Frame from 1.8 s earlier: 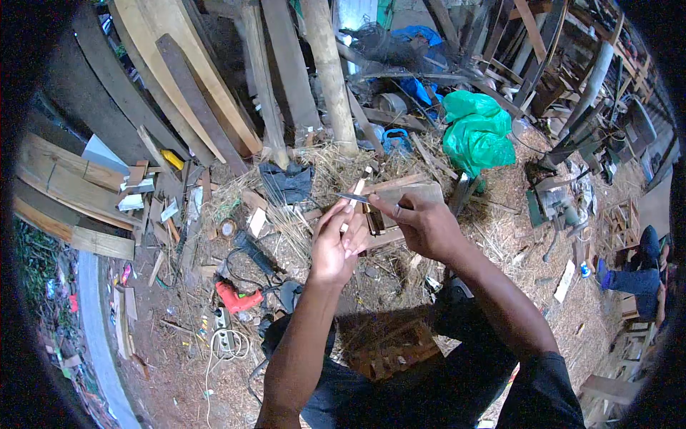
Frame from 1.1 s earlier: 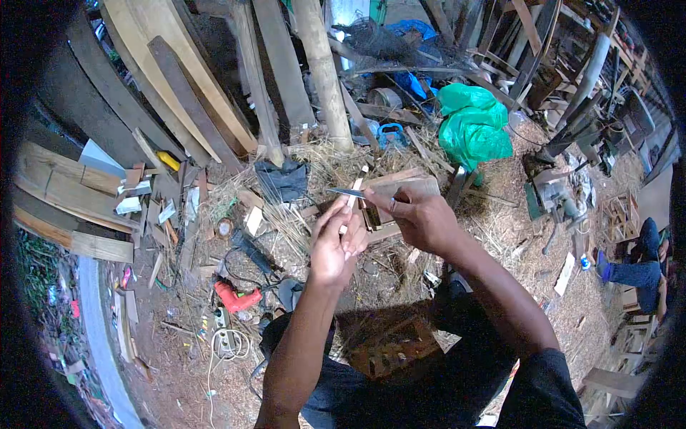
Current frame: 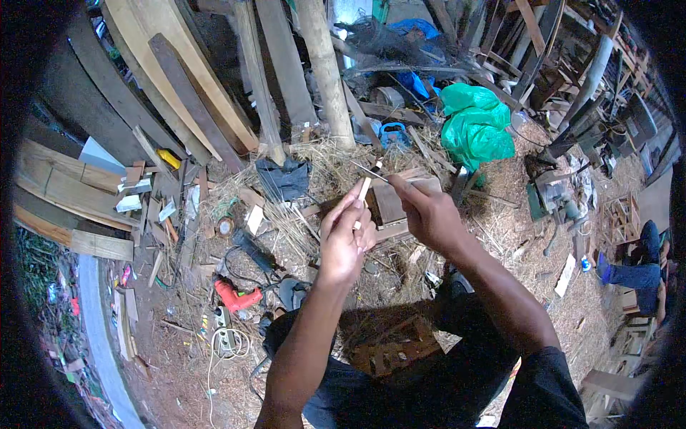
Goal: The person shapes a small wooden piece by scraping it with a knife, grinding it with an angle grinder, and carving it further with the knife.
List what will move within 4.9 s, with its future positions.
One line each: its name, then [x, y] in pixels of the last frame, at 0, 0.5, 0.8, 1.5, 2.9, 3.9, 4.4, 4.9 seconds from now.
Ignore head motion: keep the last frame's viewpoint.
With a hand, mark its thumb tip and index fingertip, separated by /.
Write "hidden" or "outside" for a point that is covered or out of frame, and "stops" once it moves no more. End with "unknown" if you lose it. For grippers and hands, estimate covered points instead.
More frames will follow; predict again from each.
small curved wooden piece: [364, 191] [360, 191] [372, 192] [387, 194] [388, 194] [388, 193] [391, 184] [363, 201]
carving knife: [386, 180] [385, 184] [429, 158] [433, 169] [429, 167] [437, 165] [433, 162] [419, 179]
left hand: [358, 202]/[367, 181] [352, 205]/[363, 182] [360, 202]/[373, 184] [340, 184]/[344, 200] [374, 214]/[386, 193] [366, 199]/[377, 196] [353, 191]/[366, 201] [364, 199]/[372, 206]
right hand: [410, 211]/[392, 176] [406, 211]/[390, 180] [414, 184]/[409, 179] [416, 186]/[409, 181] [414, 181]/[407, 178] [420, 173]/[415, 174] [424, 174]/[415, 170] [408, 191]/[405, 193]

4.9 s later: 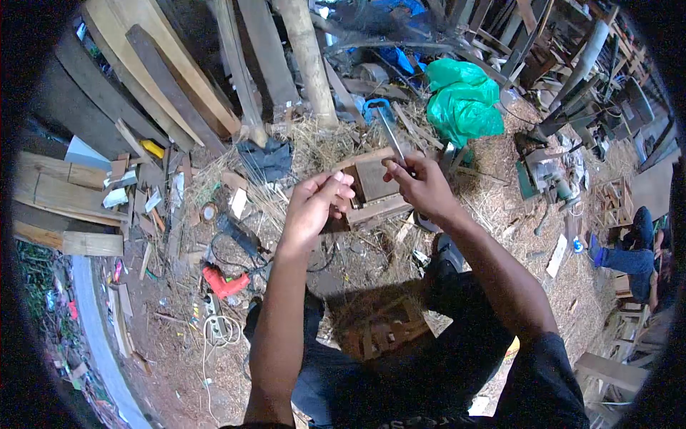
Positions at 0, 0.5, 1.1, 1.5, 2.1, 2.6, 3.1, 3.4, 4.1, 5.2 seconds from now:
small curved wooden piece: [339, 177] [320, 247] [325, 249] [331, 253] [311, 148] [384, 169] [517, 235] [512, 264] [355, 339] [398, 154]
carving knife: [399, 153] [368, 247] [356, 246] [338, 237] [374, 131] [441, 186] [530, 229] [573, 246] [532, 113] [405, 154]
left hand: [339, 175]/[349, 183] [317, 249]/[317, 248] [331, 255]/[324, 254] [324, 252]/[325, 254] [311, 159]/[310, 139] [383, 191]/[378, 143] [515, 269]/[517, 197] [514, 310]/[501, 221] [302, 362]/[347, 300] [389, 136]/[399, 111]
right hand: [388, 166]/[384, 169] [365, 254]/[375, 255] [356, 255]/[363, 252] [342, 245]/[347, 242] [380, 145]/[378, 129] [447, 217]/[469, 142] [518, 255]/[558, 193] [565, 291]/[556, 246] [420, 244]/[404, 205] [439, 193]/[421, 159]

